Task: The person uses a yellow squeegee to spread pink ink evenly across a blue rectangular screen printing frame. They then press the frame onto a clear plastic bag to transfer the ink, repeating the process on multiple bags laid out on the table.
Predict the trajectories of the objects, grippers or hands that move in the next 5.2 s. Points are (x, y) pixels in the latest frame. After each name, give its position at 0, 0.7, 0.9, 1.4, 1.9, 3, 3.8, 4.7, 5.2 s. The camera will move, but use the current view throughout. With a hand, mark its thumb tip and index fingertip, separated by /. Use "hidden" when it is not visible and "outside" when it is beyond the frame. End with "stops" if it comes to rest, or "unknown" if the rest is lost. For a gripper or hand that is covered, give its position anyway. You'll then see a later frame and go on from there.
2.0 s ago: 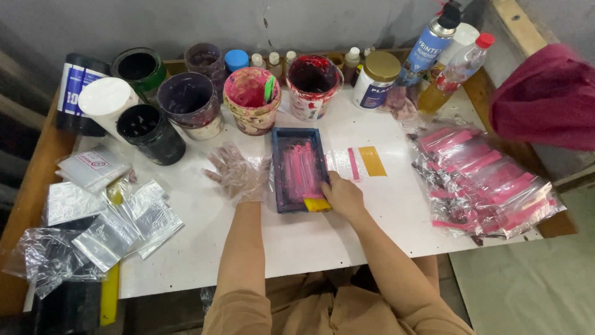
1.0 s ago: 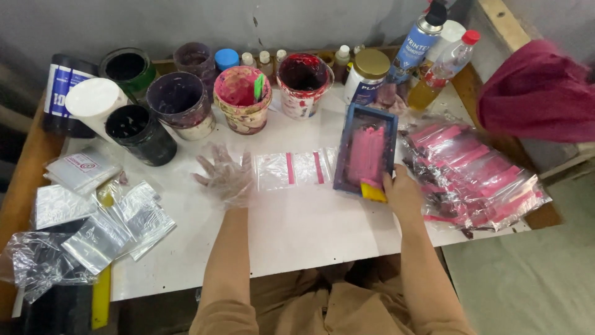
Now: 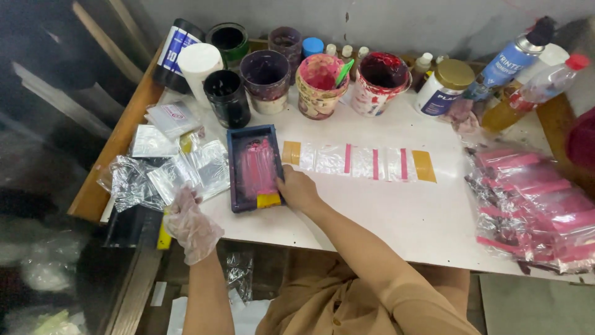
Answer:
blue screen printing frame: (255, 168) (261, 160) (261, 160) (257, 164) (267, 160) (327, 153) stops
yellow squeegee: (269, 199) (269, 197) (269, 196) (269, 196) (277, 199) (330, 189) stops
left hand: (184, 188)/(184, 186) (278, 155)/(275, 159) (260, 157)/(253, 163) (242, 168)/(223, 175) (250, 183)/(239, 182) (307, 164)/(297, 166) stops
right hand: (270, 180)/(278, 173) (425, 172)/(454, 170) (396, 175)/(397, 172) (301, 185)/(299, 179) (292, 199)/(292, 181) (344, 193)/(346, 177) stops

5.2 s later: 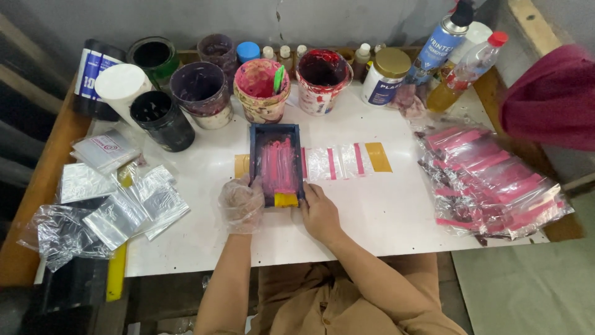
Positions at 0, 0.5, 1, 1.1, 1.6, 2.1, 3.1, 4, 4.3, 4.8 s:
left hand: (256, 182)/(248, 182) (259, 183)/(250, 176) (257, 190)/(250, 183) (256, 190)/(250, 184) (259, 182)/(252, 179) (263, 180)/(256, 169) (258, 184)/(252, 176) (261, 184)/(255, 178) (267, 180)/(257, 178) (275, 187)/(264, 175)
right hand: (301, 202)/(302, 183) (301, 203)/(300, 184) (302, 203)/(301, 185) (302, 203)/(301, 185) (302, 202)/(302, 185) (301, 202)/(301, 184) (300, 203)/(301, 185) (301, 203)/(300, 185) (303, 199)/(305, 181) (294, 214)/(288, 197)

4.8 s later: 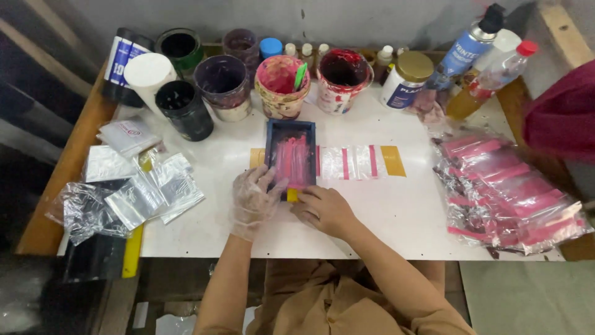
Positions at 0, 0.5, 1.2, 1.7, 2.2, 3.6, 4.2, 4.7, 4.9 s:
yellow squeegee: (295, 195) (295, 197) (297, 179) (299, 162) (291, 145) (292, 143) (290, 154) (301, 145) (297, 142)
left hand: (286, 183)/(276, 170) (278, 183)/(269, 138) (271, 186)/(274, 134) (262, 173)/(276, 133) (257, 172)/(273, 131) (260, 165)/(274, 130) (258, 172)/(273, 131) stops
right hand: (302, 212)/(298, 194) (298, 209)/(293, 197) (303, 178)/(298, 175) (305, 160)/(302, 157) (299, 147)/(296, 145) (299, 145)/(296, 143) (297, 155)/(296, 159) (308, 152)/(305, 149) (305, 145)/(302, 144)

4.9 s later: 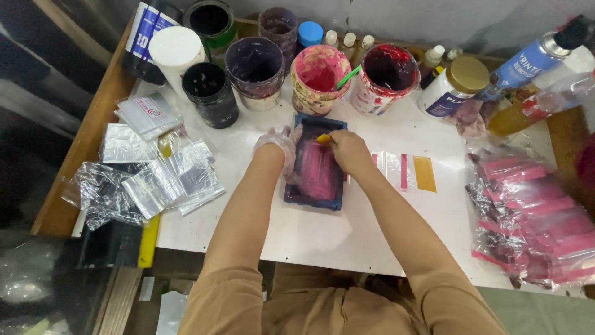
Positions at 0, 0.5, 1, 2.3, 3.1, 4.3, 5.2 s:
blue screen printing frame: (316, 163) (316, 163) (317, 163) (317, 161) (315, 162) (314, 161) (241, 174)
yellow squeegee: (324, 139) (320, 139) (313, 180) (312, 185) (327, 196) (325, 196) (260, 213)
left hand: (285, 170)/(304, 126) (283, 169)/(304, 127) (287, 174)/(303, 127) (288, 178)/(303, 127) (300, 141)/(284, 132) (355, 184)/(321, 133) (280, 192)/(245, 144)
right hand: (333, 143)/(330, 141) (327, 139)/(324, 143) (325, 180)/(318, 182) (325, 185)/(318, 186) (367, 191)/(369, 178) (350, 201)/(355, 180) (350, 199)/(359, 177)

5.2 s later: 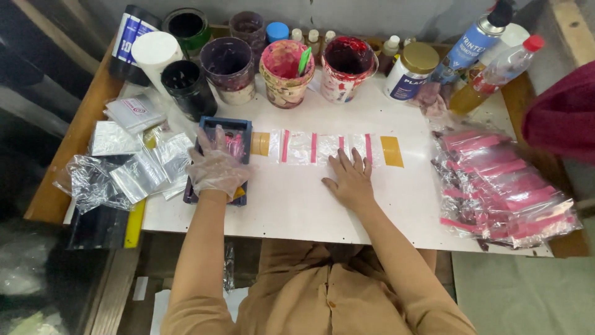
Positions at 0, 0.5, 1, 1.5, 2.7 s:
left hand: (250, 166)/(218, 126) (249, 165)/(210, 130) (281, 128)/(279, 132) (269, 135)/(264, 133) (276, 122)/(268, 120)
right hand: (322, 178)/(331, 159) (328, 175)/(335, 157) (403, 146)/(408, 141) (376, 137)/(381, 140) (381, 137)/(381, 139)

